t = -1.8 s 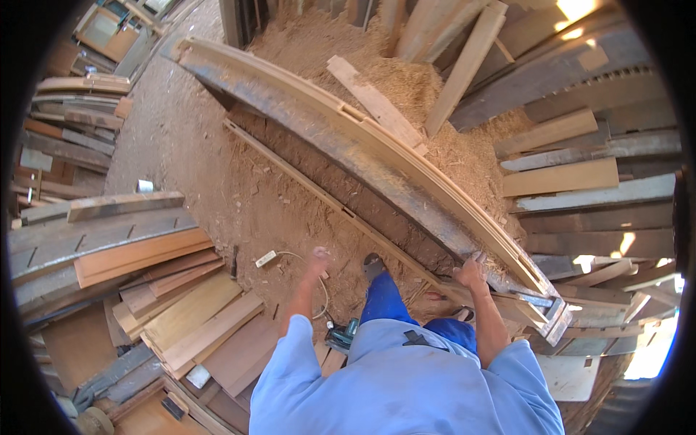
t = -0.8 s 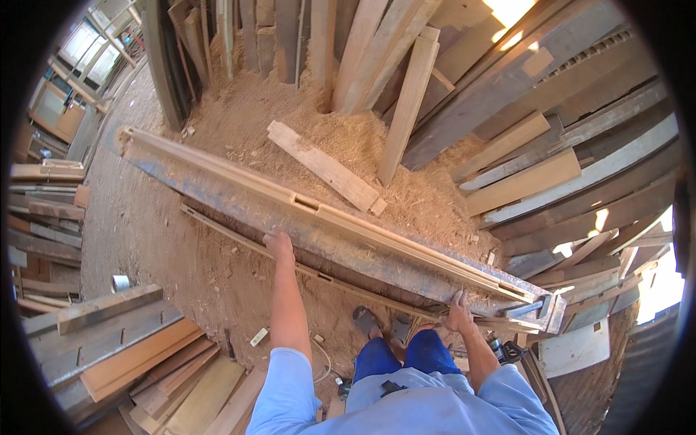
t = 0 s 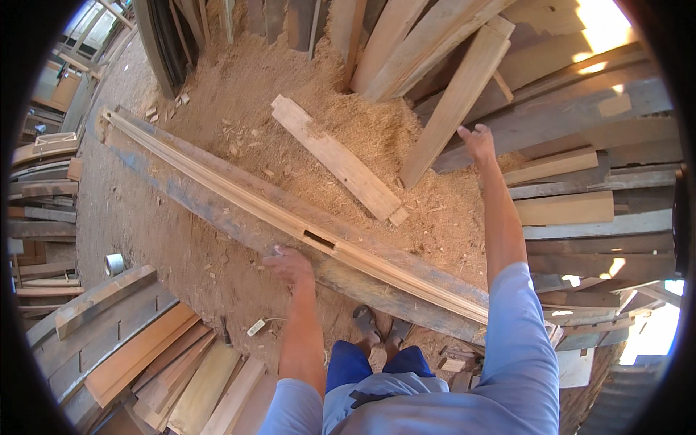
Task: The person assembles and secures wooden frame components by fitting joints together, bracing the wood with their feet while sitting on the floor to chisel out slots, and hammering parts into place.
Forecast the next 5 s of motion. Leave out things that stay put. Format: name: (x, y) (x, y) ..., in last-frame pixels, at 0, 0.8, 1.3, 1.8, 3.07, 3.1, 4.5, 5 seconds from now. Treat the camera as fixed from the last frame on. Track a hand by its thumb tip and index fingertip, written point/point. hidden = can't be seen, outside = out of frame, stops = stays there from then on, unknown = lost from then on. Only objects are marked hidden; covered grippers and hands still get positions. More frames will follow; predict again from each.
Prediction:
wide wooden rail with tenons: (458, 100) (470, 117) (494, 143) (573, 387) (302, 343) (320, 359) (316, 300) (315, 299)
left hand: (277, 247)/(269, 259) (279, 251)/(268, 264) (275, 248)/(263, 261) (301, 273)/(306, 272) (324, 360)/(324, 292) (337, 373)/(339, 311) (302, 369)/(302, 368) (299, 369)/(301, 369)
right hand: (458, 128)/(475, 125) (469, 128)/(474, 127) (465, 170)/(473, 165) (549, 348)/(579, 313) (436, 422)/(469, 377) outside/(466, 384) (332, 287)/(342, 264) (329, 291)/(337, 270)

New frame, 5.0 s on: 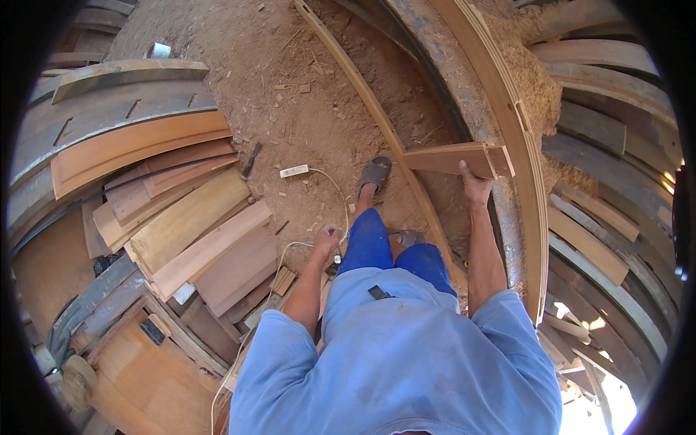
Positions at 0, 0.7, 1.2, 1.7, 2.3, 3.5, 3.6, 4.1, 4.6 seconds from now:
wide wooden rail with tenons: (452, 160) (452, 164) (467, 157) stops
pale wooden rail with tenons: (503, 44) (503, 44) (503, 44) (503, 44) (503, 44) (484, 80) (473, 61) (518, 37) outside
left hand: (340, 229)/(339, 231) (340, 205)/(338, 206) (354, 144)/(348, 147) (355, 99)/(345, 93) outside outside outside outside outside
right hand: (462, 162)/(476, 152) (464, 171)/(469, 176) (443, 205)/(441, 215) (467, 102)/(462, 100) (523, 64)/(533, 74) (494, 119)/(505, 118) (495, 108)/(502, 108) (537, 52)/(542, 56) outside

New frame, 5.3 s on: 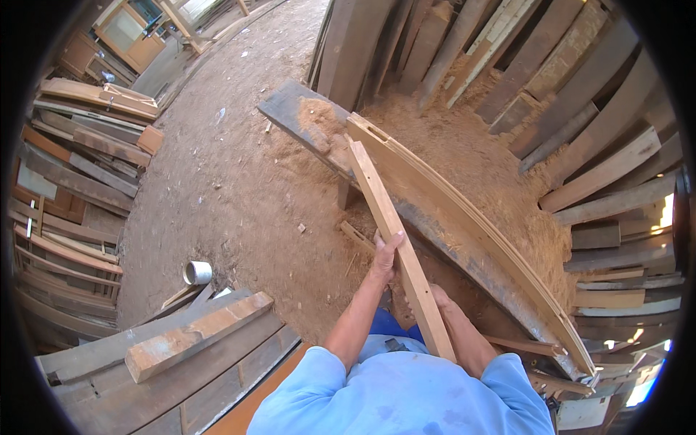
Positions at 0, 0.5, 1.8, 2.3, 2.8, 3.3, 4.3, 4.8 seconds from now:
pale wooden rail with tenons: (400, 248) (384, 241) (428, 259) (414, 243) (408, 231) (382, 222) (374, 216) (366, 216)
left hand: (402, 235)/(386, 227) (372, 226)/(372, 221) (374, 253)/(385, 243) (361, 235)/(378, 217) (393, 234)/(410, 229) (386, 224)/(401, 219) (383, 222)/(398, 216) (383, 218)/(395, 213)
right hand: (413, 283)/(402, 286) (456, 313)/(452, 303) (532, 284)/(524, 273) (523, 275)/(520, 271) (460, 226)/(466, 230) (414, 212)/(419, 213) (401, 202)/(407, 202) (389, 195)/(394, 191)

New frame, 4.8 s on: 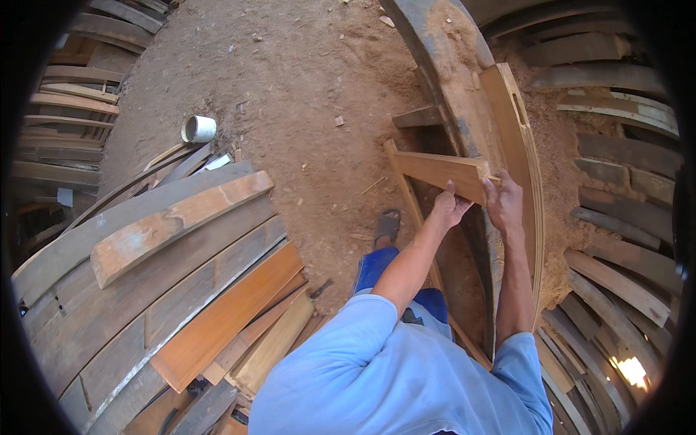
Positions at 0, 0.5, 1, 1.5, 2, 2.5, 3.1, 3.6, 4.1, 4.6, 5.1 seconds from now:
pale wooden rail with tenons: (440, 173) (433, 156) (451, 168) stops
long wooden stile with mortises: (533, 245) (533, 245) (533, 245) (520, 325) (509, 330) (538, 347) (541, 352) (526, 361) (523, 359) (516, 354) (515, 366)
left hand: (449, 177)/(462, 178) (448, 168)/(449, 172) (519, 235)/(510, 224) (539, 226)/(516, 214) (518, 220)/(505, 205) (552, 253)/(552, 228) (530, 237)/(543, 222) (534, 280)/(550, 266) (522, 296)/(538, 281) (499, 282)/(511, 260) (527, 290)/(514, 267)
right hand: (487, 178)/(493, 175) (482, 158)/(500, 146) (494, 292)/(495, 289) (492, 385)/(488, 382) (505, 368)/(498, 365) (509, 409)/(514, 398) outside (505, 425)/(507, 412) (512, 415)/(515, 403) (512, 413)/(516, 401) (509, 399)/(511, 389)

